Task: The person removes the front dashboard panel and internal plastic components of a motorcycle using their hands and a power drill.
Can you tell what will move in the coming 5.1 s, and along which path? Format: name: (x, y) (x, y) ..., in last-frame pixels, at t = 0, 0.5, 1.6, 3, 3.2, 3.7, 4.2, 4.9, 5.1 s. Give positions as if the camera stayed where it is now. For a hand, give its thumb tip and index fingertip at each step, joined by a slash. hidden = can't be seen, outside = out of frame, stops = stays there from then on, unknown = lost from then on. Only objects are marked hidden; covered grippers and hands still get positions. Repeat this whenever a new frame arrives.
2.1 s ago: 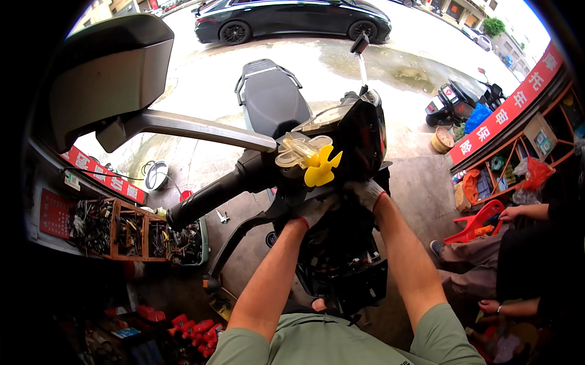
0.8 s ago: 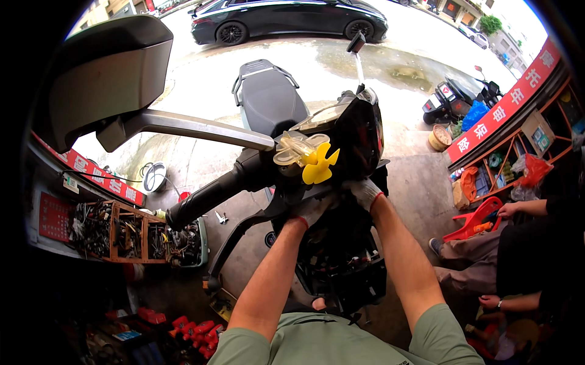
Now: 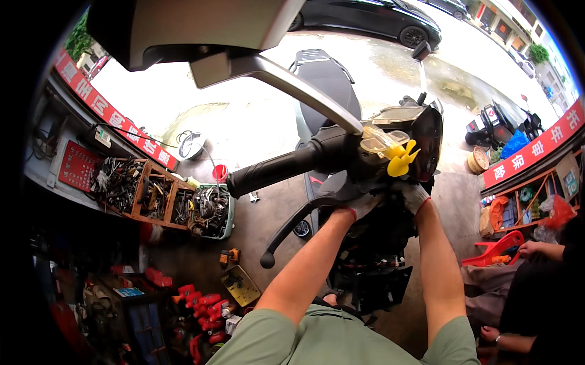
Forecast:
left hand: (382, 194)/(380, 184) (384, 192)/(382, 184) (385, 191)/(384, 184) (388, 193)/(382, 190) (378, 195)/(371, 189) (376, 193)/(367, 183) (380, 190)/(371, 181) (361, 173)/(352, 165) (355, 169)/(350, 165)
right hand: (390, 184)/(387, 178) (395, 183)/(392, 176) (397, 178)/(396, 179) (391, 187)/(388, 181) (387, 184)/(382, 185) (383, 182)/(380, 181) (411, 190)/(411, 179) (344, 359)/(342, 356) (325, 355)/(323, 352)

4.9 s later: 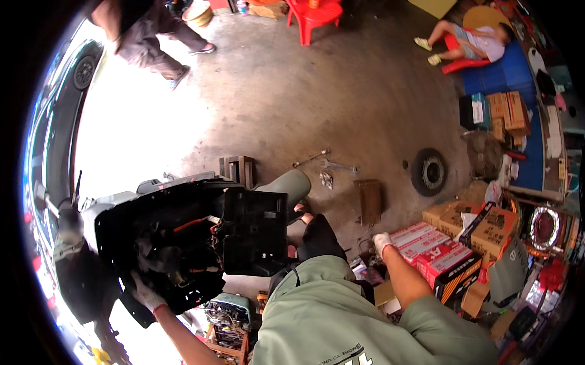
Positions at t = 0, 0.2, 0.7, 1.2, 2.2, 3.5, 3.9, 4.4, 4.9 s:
slim metal wrench: hidden hidden hidden hidden hidden (354, 248) (300, 293) (273, 313) (285, 339)
left hand: (131, 271)/(132, 266) (130, 273)/(132, 267) (127, 272)/(129, 266) (124, 265)/(126, 257) (176, 246)/(166, 234) (143, 255)/(143, 249) (187, 302)/(178, 292) (279, 317)/(277, 312) (289, 340)/(285, 335)
right hand: (371, 234)/(367, 235) (362, 250)/(359, 250) (355, 256)/(354, 257) (347, 266)/(344, 267) (359, 279)/(359, 280) (360, 256)/(359, 255) (315, 292)/(313, 293) (272, 309)/(269, 310) (275, 319)/(275, 318)

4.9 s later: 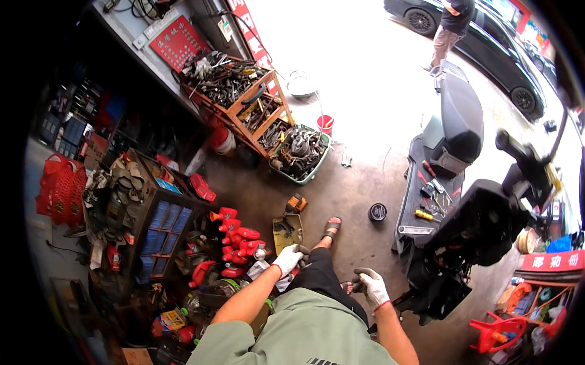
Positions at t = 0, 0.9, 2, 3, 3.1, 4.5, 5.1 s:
orange and black cordless impact drill: (295, 203) (295, 203) (356, 235) (423, 304) (425, 304) (458, 285) (465, 290)
slim metal wrench: (303, 251) hidden hidden hidden hidden (484, 223) hidden
left hand: (301, 255)/(308, 253) (298, 214)/(288, 202) (345, 197)/(348, 187) (469, 272)/(466, 277) (471, 272)/(468, 276) (482, 231)/(483, 230) (484, 199)/(487, 191)
right hand: (362, 275)/(356, 271) (366, 267)/(364, 269) (346, 224)/(349, 216) (447, 321)/(459, 306) (449, 321)/(461, 305) (478, 287)/(482, 278) (480, 288)/(483, 281)

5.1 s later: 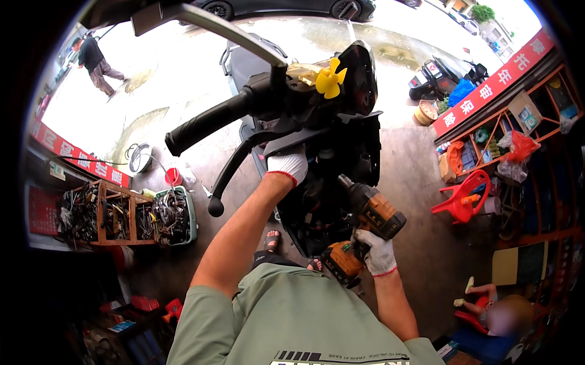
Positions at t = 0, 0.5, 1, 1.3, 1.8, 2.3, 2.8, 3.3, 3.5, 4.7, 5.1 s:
orange and black cordless impact drill: (371, 222) (369, 217) (369, 187) (368, 182) (369, 183) (370, 185) (370, 186) (364, 179) stops
left hand: (300, 147)/(299, 136) (304, 143)/(302, 137) (309, 146)/(309, 138) (310, 147)/(312, 139) unknown
right hand: (360, 233)/(360, 222) (361, 230)/(361, 220) (355, 196)/(357, 190) (352, 190)/(355, 187) (354, 191)/(357, 186) (356, 192)/(357, 192) (355, 194)/(356, 192) (349, 187)/(352, 184) (348, 187)/(351, 181) (353, 184)/(359, 173) (344, 184)/(345, 185)

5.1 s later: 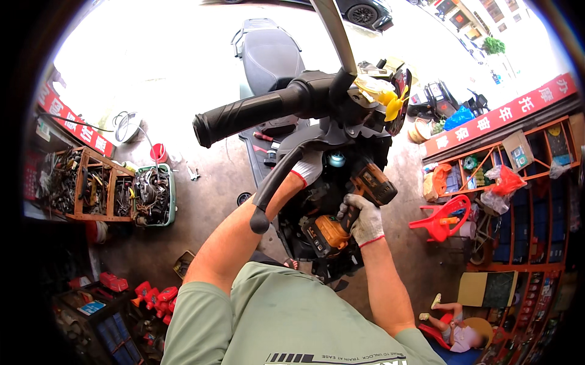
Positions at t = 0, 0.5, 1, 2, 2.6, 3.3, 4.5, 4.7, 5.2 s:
orange and black cordless impact drill: (367, 191) (367, 188) (367, 188) (365, 187) (364, 187) (361, 185) stops
left hand: (318, 144)/(324, 135) (316, 146)/(325, 131) (317, 155)/(328, 136) (325, 142)/(333, 135) (319, 149)/(323, 138) (318, 148)/(317, 144) (325, 148)/(324, 140) (337, 146)/(337, 135) (339, 144)/(341, 135)
right hand: (349, 196)/(350, 197) (349, 197)/(353, 190) (348, 198)/(353, 191) (350, 198)/(357, 185) (349, 198)/(356, 184) (348, 197)/(355, 182) (348, 195)/(351, 188) stops

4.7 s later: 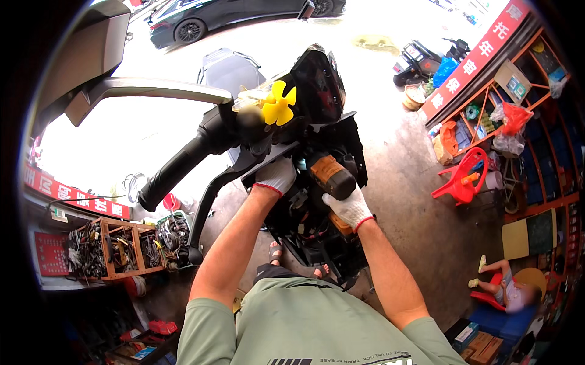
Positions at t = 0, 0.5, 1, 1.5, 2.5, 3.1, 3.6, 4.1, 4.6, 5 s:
left hand: (295, 152)/(294, 141) (295, 150)/(296, 140) (294, 171)/(294, 160) (303, 170)/(301, 164) (300, 177)/(299, 165) (281, 170)/(282, 157) (281, 161)/(280, 158) (281, 153)/(283, 149) (282, 153)/(285, 150) (289, 159)/(287, 152)

